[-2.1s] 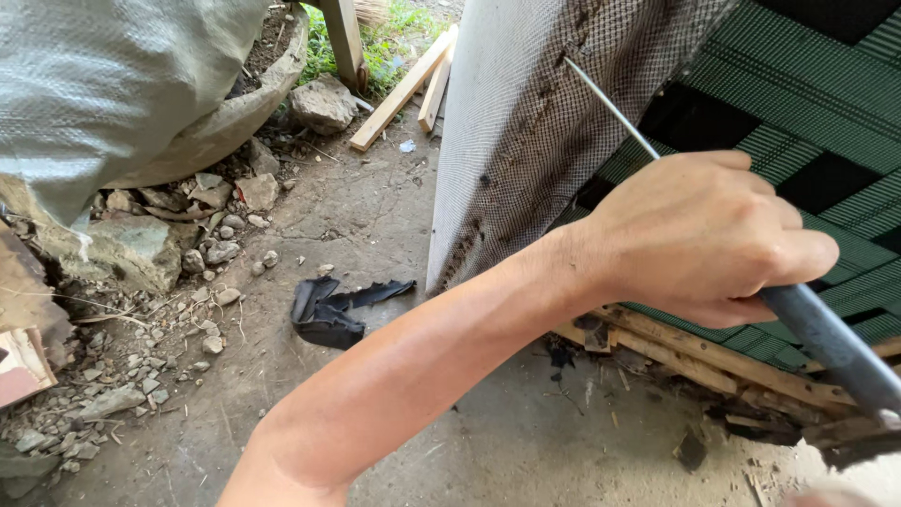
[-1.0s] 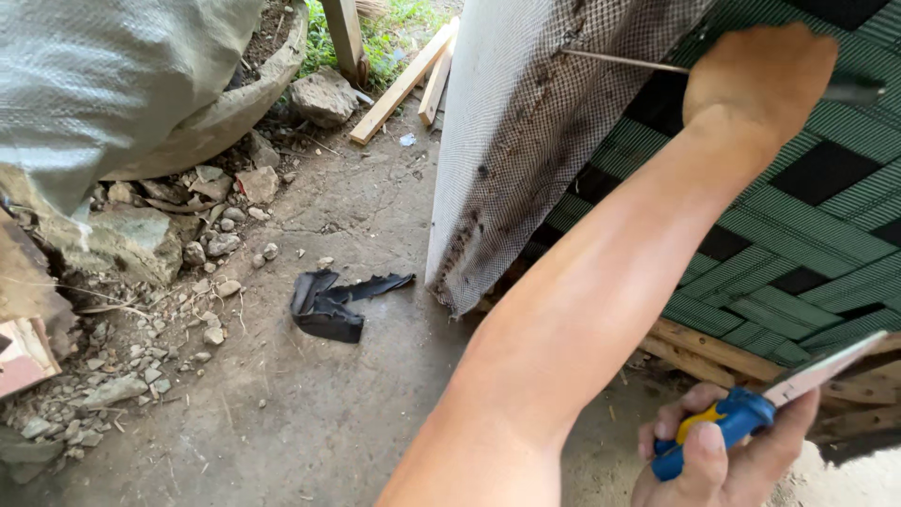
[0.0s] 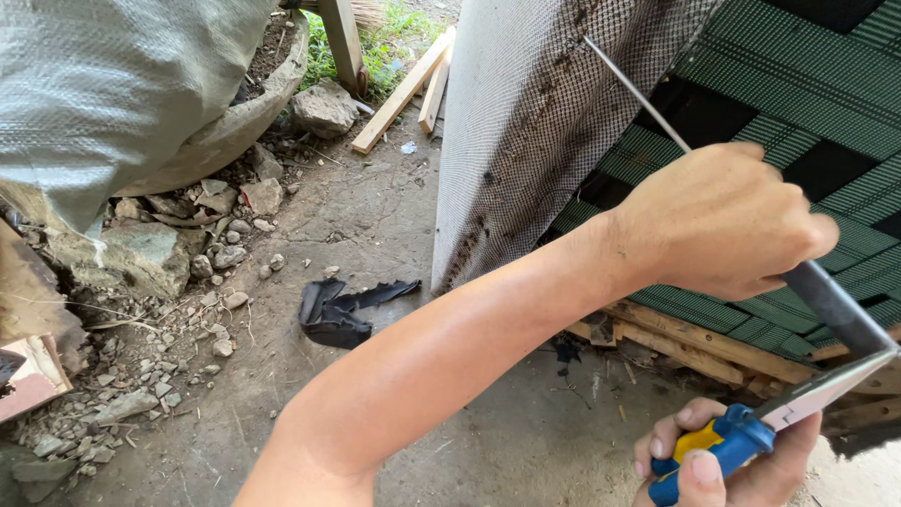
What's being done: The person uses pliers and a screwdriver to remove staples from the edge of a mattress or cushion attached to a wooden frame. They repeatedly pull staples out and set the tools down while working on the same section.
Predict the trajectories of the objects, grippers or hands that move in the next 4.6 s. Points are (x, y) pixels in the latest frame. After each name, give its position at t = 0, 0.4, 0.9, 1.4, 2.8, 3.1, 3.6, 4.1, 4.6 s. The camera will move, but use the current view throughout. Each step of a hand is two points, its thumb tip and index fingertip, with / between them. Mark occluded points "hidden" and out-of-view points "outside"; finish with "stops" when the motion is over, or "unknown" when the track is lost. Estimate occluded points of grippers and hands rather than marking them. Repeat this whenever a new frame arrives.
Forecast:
long screwdriver with black handle: (741, 197) (734, 209) (729, 203) (739, 208) (751, 218) (749, 213) (745, 200) (715, 125) (664, 146)
pliers with blue and yellow handles: (760, 425) (773, 445) (772, 445) (775, 446) outside outside (847, 478) (839, 426) (815, 417)
left hand: (788, 252)/(758, 245) (783, 263)/(754, 256) (774, 256)/(747, 251) (789, 264)/(757, 254) (799, 273)/(768, 252) (798, 267)/(764, 247) (799, 263)/(764, 236) (764, 155)/(759, 159) (711, 180)/(690, 189)
right hand: (702, 435)/(820, 391) (703, 442)/(844, 398) (702, 446)/(834, 402) (701, 446)/(835, 404) (772, 460)/outside (785, 463)/outside (805, 439)/(832, 422) (807, 425)/(844, 400) (766, 418)/(875, 393)

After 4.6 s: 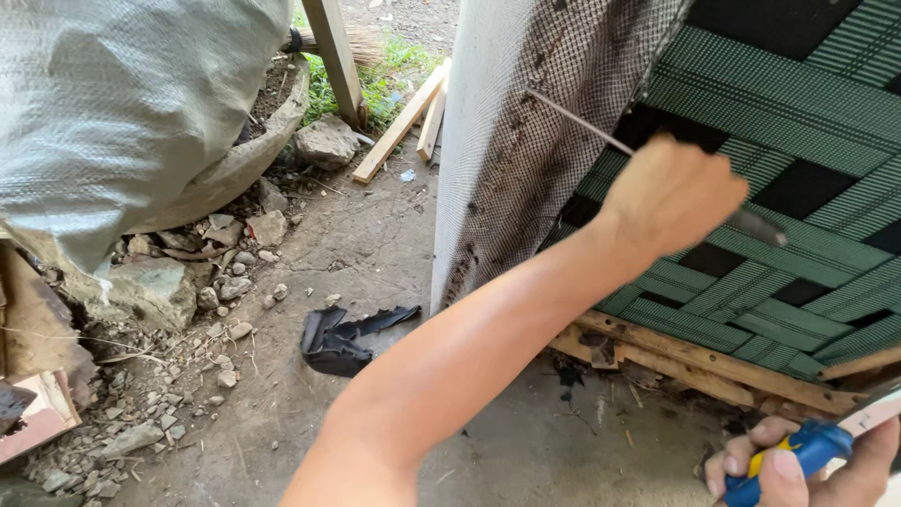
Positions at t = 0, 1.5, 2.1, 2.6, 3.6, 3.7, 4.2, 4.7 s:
long screwdriver with black handle: (656, 166) (702, 212) (709, 205) (753, 157) (662, 115) (674, 131) (715, 213) (720, 217)
pliers with blue and yellow handles: (831, 439) (777, 438) (776, 440) (868, 385) (762, 388) (769, 395) (844, 476) (798, 466)
left hand: (705, 198)/(685, 208) (752, 261)/(719, 257) (764, 249)/(735, 249) (843, 213)/(813, 201) (707, 148)/(715, 136) (719, 166)/(724, 162) (766, 262)/(736, 259) (771, 272)/(730, 265)
right hand: (778, 442)/(893, 413) (731, 454)/(839, 397) (725, 455)/(833, 405) (874, 431)/outside (732, 400)/(802, 370) (741, 415)/(812, 384) (759, 481)/(774, 464) (725, 474)/(874, 419)

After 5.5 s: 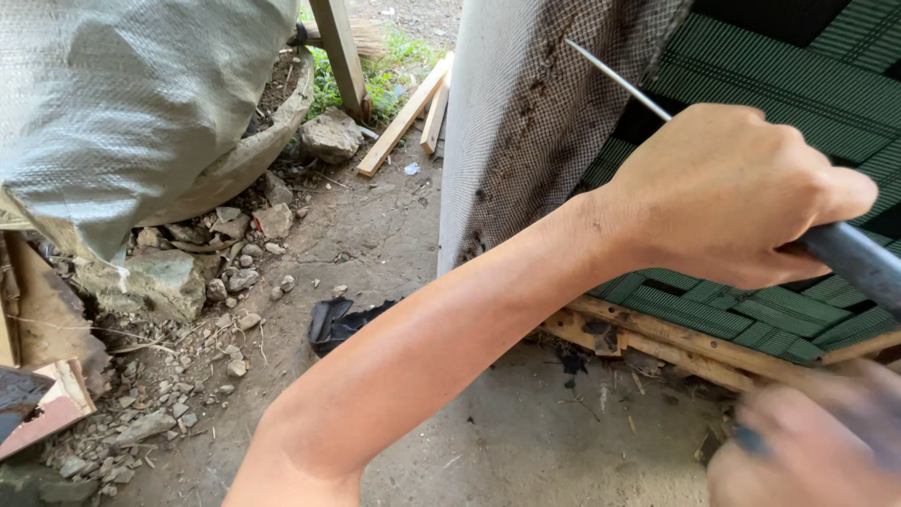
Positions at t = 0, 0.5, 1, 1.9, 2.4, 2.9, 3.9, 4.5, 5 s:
long screwdriver with black handle: (743, 172) (751, 177) (724, 94) (753, 172) (714, 185) (745, 198) (708, 101) (740, 175) (717, 168)
pliers with blue and yellow handles: (845, 422) (850, 400) (772, 387) (837, 441) (800, 440) (851, 409) (829, 424) (834, 452) (796, 440)
left hand: (832, 255)/(792, 222) (807, 241)/(771, 217) (786, 110)/(783, 106) (822, 221)/(786, 223) (774, 247)/(742, 238) (797, 259)/(771, 239) (753, 136)/(760, 130) (799, 222)/(770, 231) (760, 213)/(731, 219)
right hand: (786, 412)/outside (831, 402)/outside (740, 401)/(831, 351) (789, 441)/outside (746, 448)/(870, 407) (854, 461)/(885, 433) (780, 419)/outside (767, 443)/(900, 417) (733, 437)/(875, 390)

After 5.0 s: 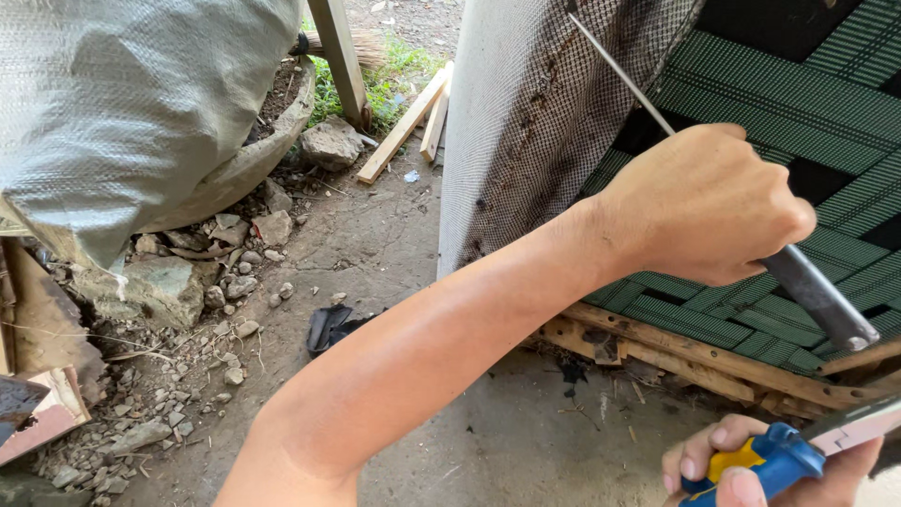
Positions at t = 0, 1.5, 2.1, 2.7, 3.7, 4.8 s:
long screwdriver with black handle: (715, 179) (755, 156) (716, 117) (718, 157) (765, 141) (680, 72)
pliers with blue and yellow handles: (797, 451) (871, 481) (853, 413) (803, 419) (827, 393) (775, 397)
left hand: (758, 224)/(730, 229) (835, 235)/(797, 204) (759, 168)/(761, 160) (765, 209)/(751, 212) (858, 236)/(833, 203) (725, 110)/(731, 106)
right hand: (734, 448)/(875, 400) (828, 406)/(880, 386) (834, 413)/(893, 390) (751, 416)/(876, 391) (801, 408)/(896, 385) (722, 393)/(836, 377)

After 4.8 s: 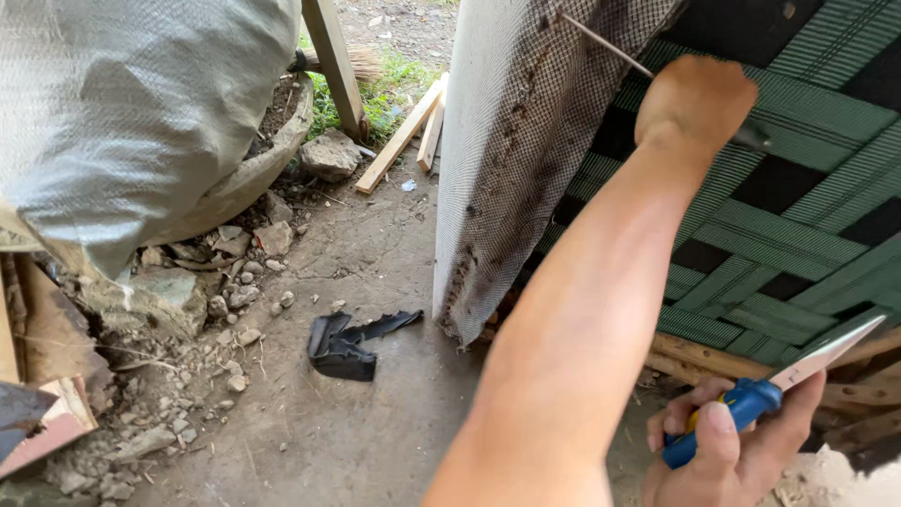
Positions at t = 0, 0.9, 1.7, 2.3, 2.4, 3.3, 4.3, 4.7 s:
long screwdriver with black handle: (666, 79) (714, 139) (741, 162) (740, 158) (741, 151) (685, 89) (705, 152) (719, 150)
pliers with blue and yellow handles: (763, 394) (778, 424) (836, 490) (857, 476) (826, 365) (830, 419) (758, 410) (755, 411)
left hand: (712, 115)/(717, 111) (750, 191)/(726, 197) (798, 220)/(752, 209) (801, 219)/(755, 203) (794, 212)/(756, 197) (723, 139)/(733, 134) (743, 214)/(718, 213) (768, 206)/(739, 198)
right hand: (710, 391)/(824, 374) (724, 424)/(849, 387) (802, 462)/outside (843, 425)/(888, 407) (818, 410)/(857, 393) (779, 398)/(806, 376) (713, 415)/(813, 368) (716, 426)/(804, 395)

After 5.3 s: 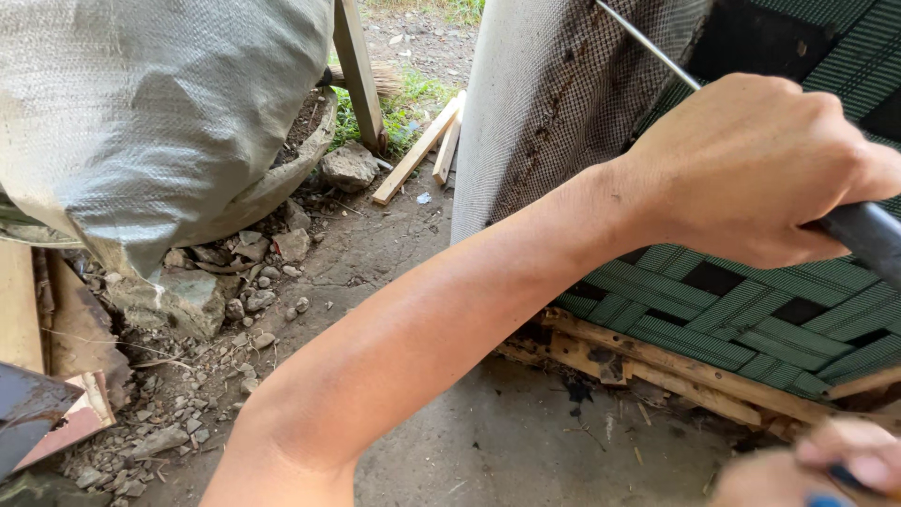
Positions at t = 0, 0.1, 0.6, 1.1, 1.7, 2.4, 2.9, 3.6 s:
long screwdriver with black handle: (767, 144) (765, 141) (755, 119) (729, 65) (739, 141) (750, 162) (773, 155) (785, 140)
pliers with blue and yellow handles: (852, 487) (847, 376) (842, 442) (805, 427) (796, 446) (794, 448) (859, 471) (884, 499)
left hand: (856, 227)/(826, 201) (847, 226)/(825, 194) (802, 157)/(796, 147) (789, 88)/(800, 82) (781, 184)/(766, 189) (799, 210)/(773, 209) (840, 223)/(804, 195) (862, 212)/(827, 187)
right hand: (838, 423)/(823, 378) (810, 421)/(809, 386) (876, 388)/(831, 378) (780, 417)/(899, 417) (746, 436)/(878, 424) (743, 441)/(880, 419) (798, 459)/outside (852, 436)/(884, 408)

